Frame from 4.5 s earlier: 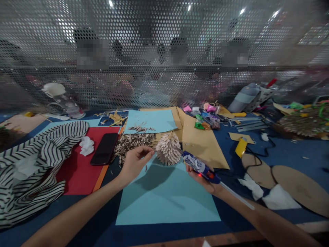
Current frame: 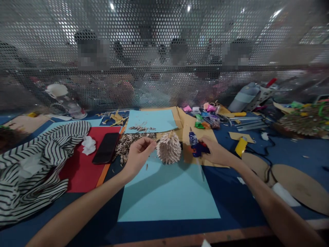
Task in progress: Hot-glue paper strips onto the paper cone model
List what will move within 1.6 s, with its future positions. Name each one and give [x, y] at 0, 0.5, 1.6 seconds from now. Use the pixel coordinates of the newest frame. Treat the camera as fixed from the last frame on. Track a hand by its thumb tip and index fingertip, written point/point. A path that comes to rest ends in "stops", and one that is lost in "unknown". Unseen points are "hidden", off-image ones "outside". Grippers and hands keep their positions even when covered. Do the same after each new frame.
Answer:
right hand: [203, 151]/[198, 145] [196, 149]/[192, 141] [168, 164]/[176, 140]

